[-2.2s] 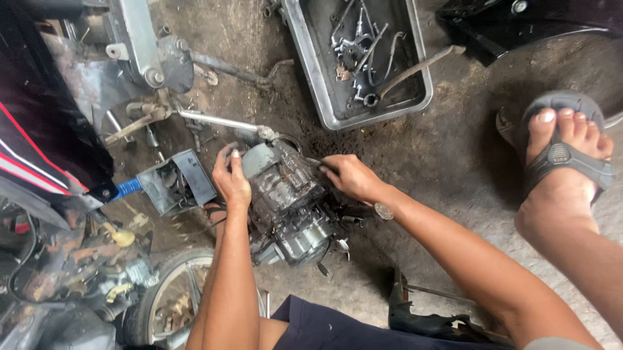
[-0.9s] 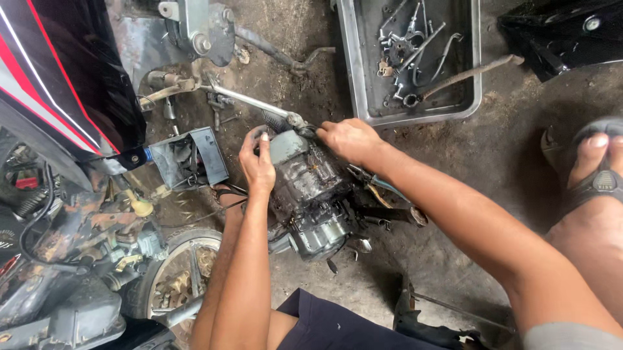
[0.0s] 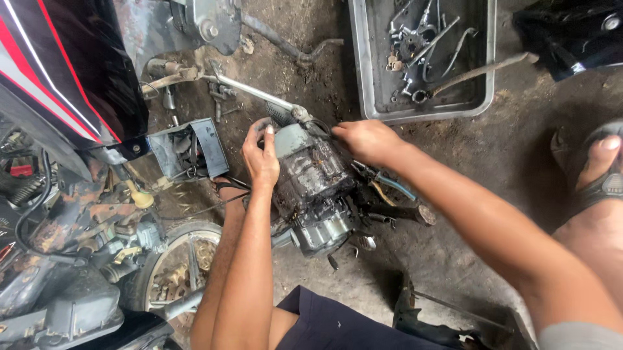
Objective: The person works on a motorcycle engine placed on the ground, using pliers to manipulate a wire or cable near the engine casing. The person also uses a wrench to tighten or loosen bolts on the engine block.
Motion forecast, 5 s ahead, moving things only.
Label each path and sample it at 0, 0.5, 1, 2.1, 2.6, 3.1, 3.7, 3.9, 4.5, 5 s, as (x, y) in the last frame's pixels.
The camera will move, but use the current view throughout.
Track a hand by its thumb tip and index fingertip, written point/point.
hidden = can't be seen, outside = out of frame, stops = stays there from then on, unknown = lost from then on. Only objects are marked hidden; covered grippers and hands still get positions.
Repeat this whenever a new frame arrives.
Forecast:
dark-handled screwdriver: (333, 134) (340, 141) (341, 137) (379, 165) (413, 155) (436, 193) (427, 249) (417, 242) (410, 196) (404, 161)
left hand: (269, 129)/(269, 120) (268, 128)/(270, 120) (269, 129)/(270, 119) (269, 128)/(270, 119) (267, 131)/(267, 122) (267, 131)/(266, 122) (266, 136)/(264, 126) (268, 134)/(266, 125) (267, 134)/(261, 122) (265, 141)/(261, 128)
right hand: (346, 146)/(348, 145) (344, 147)/(346, 147) (345, 148)/(350, 149) (380, 175)/(384, 172) (419, 170)/(426, 162) (436, 195)/(444, 195) (419, 245)/(426, 255) (413, 247)/(418, 249) (436, 261)/(447, 247) (419, 185)/(424, 178)

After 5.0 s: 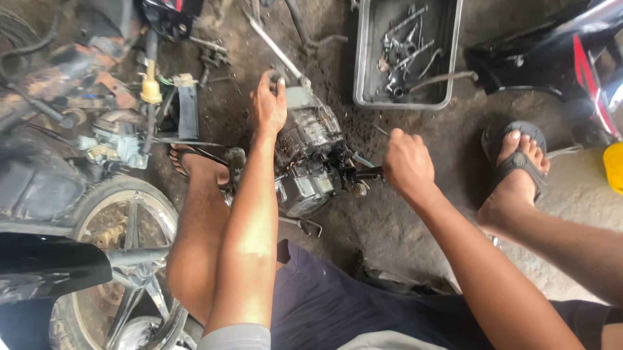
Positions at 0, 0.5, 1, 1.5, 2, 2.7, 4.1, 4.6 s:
motorcycle engine: (310, 149) (308, 151) (310, 147) (323, 127) (317, 119) (312, 116) (315, 120) (321, 116)
dark-handled screwdriver: (386, 134) (390, 170) (346, 156) (357, 155) (354, 155) hidden hidden hidden
left hand: (283, 82)/(279, 73) (281, 83)/(279, 76) (279, 82)/(275, 73) (359, 146)/(300, 113) (364, 139)/(296, 107) (353, 143)/(294, 107) (338, 147)/(293, 110) (356, 135)/(295, 109)
right hand: (396, 154)/(399, 150) (389, 180)/(390, 183) (350, 162)/(348, 165) (355, 159)/(353, 166) (349, 162)/(351, 169) (345, 170)/(349, 170) (333, 170)/(333, 177) (347, 157)/(347, 164)

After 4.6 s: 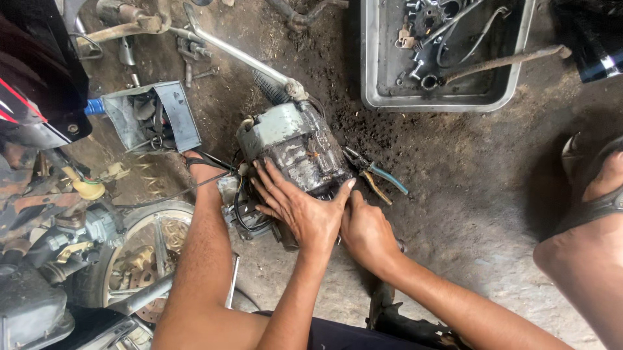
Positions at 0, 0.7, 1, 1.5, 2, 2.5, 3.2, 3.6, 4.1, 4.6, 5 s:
dark-handled screwdriver: hidden hidden hidden hidden (334, 193) (344, 182) (355, 190) (358, 188) (346, 186) (353, 180) (353, 181)
left hand: (350, 181)/(264, 162) (333, 192)/(265, 164) (343, 185)/(266, 161) (339, 189)/(267, 162) (329, 189)/(265, 164) (337, 184)/(264, 161) (356, 182)/(266, 162) (350, 183)/(266, 161) (334, 202)/(270, 164) stops
right hand: (341, 210)/(345, 210) (330, 213)/(331, 211) (339, 207)/(338, 208) (337, 210)/(339, 210) (331, 214)/(335, 203) (340, 208)/(342, 195) (348, 211)/(352, 202) (350, 206)/(356, 189) (360, 204)/(360, 195) (366, 201)/(364, 186) (372, 201)/(368, 188)

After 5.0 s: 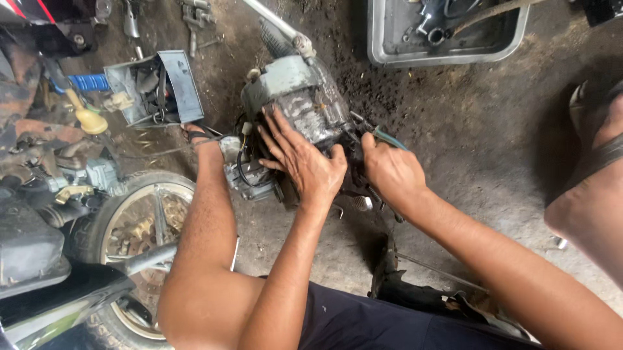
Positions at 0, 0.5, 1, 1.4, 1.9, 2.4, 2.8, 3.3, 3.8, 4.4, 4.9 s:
motorcycle engine: (304, 120) (302, 115) (302, 113) (300, 113) (301, 116) (304, 118) (302, 120) (300, 119) (299, 118) (297, 122) (298, 135)
dark-handled screwdriver: (358, 139) (359, 132) (379, 128) (359, 141) hidden hidden hidden hidden hidden (357, 146) (356, 151)
left hand: (336, 153)/(274, 109) (345, 146)/(277, 105) (343, 145)/(275, 105) (348, 134)/(272, 105) (358, 134)/(273, 103) (348, 140)/(276, 105) (348, 138)/(273, 105) (350, 139)/(274, 105) (349, 138)/(275, 106) (346, 138)/(276, 107) (362, 156)/(332, 82)
right hand: (377, 159)/(373, 146) (384, 141)/(375, 135) (394, 139)/(395, 139) (359, 155)/(365, 153) (348, 158)/(351, 161) (343, 152)/(345, 158) (343, 160)/(347, 162) (347, 158)/(349, 150) (346, 156)/(351, 154) (351, 160)/(358, 159) (359, 152)/(355, 142)

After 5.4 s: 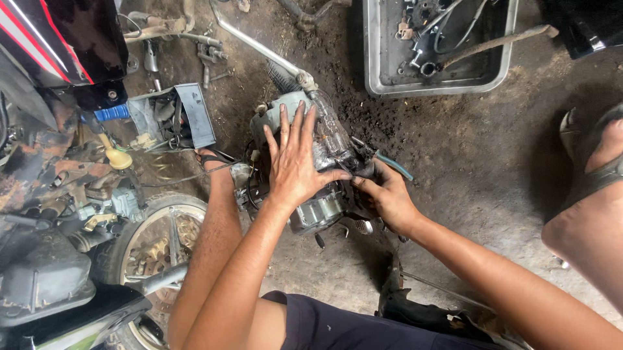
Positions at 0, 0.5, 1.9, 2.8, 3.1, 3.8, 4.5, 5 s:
motorcycle engine: (307, 160) (305, 158) (303, 160) (302, 184) (301, 172) (307, 166) stops
dark-handled screwdriver: (362, 172) (361, 169) (359, 168) (367, 198) (365, 171) (389, 168) (336, 113) (283, 206)
left hand: (355, 177)/(311, 107) (352, 171)/(296, 100) (351, 171)/(293, 101) (230, 149)/(215, 145) (250, 173)/(232, 164) (249, 169)/(231, 166) (245, 191)/(223, 195) (269, 213)/(267, 206)
right hand: (352, 180)/(355, 182) (351, 176)/(356, 172) (350, 176)/(357, 171) (353, 202)/(369, 193) (368, 176)/(375, 172) (380, 168)/(378, 169) (325, 130)/(346, 130) (300, 212)/(325, 212)

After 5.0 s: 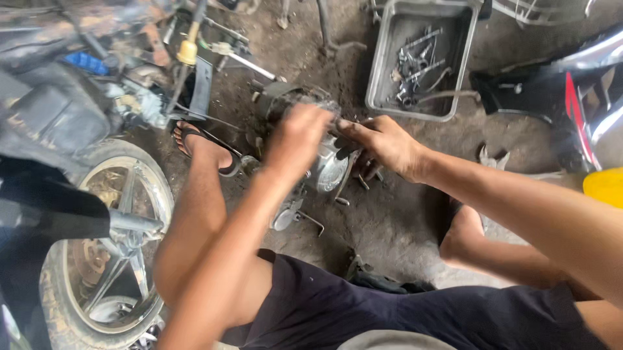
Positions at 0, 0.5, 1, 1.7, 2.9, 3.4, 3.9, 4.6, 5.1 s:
dark-handled screwdriver: (334, 126) (274, 119) (266, 118) (307, 80) (356, 91) (353, 94) (344, 93) stops
pliers with blue and yellow handles: (364, 175) (369, 167) (365, 205) (418, 150) (392, 123) (379, 119) (379, 123) (378, 95) (386, 115)
left hand: (324, 127)/(333, 114) (281, 130)/(278, 124) (269, 126)/(270, 128) (317, 89)/(316, 82) (343, 86)/(335, 86) (341, 86)/(334, 88) (338, 87)/(338, 90) (335, 90)/(345, 88) (341, 83)/(330, 90)
right hand: (347, 132)/(353, 150) (376, 172)/(381, 164) (363, 229)/(361, 221) (429, 158)/(414, 150) (385, 121)/(395, 105) (385, 125)/(393, 115) (379, 122)/(393, 107) (378, 100)/(390, 89) (380, 117)/(393, 103)

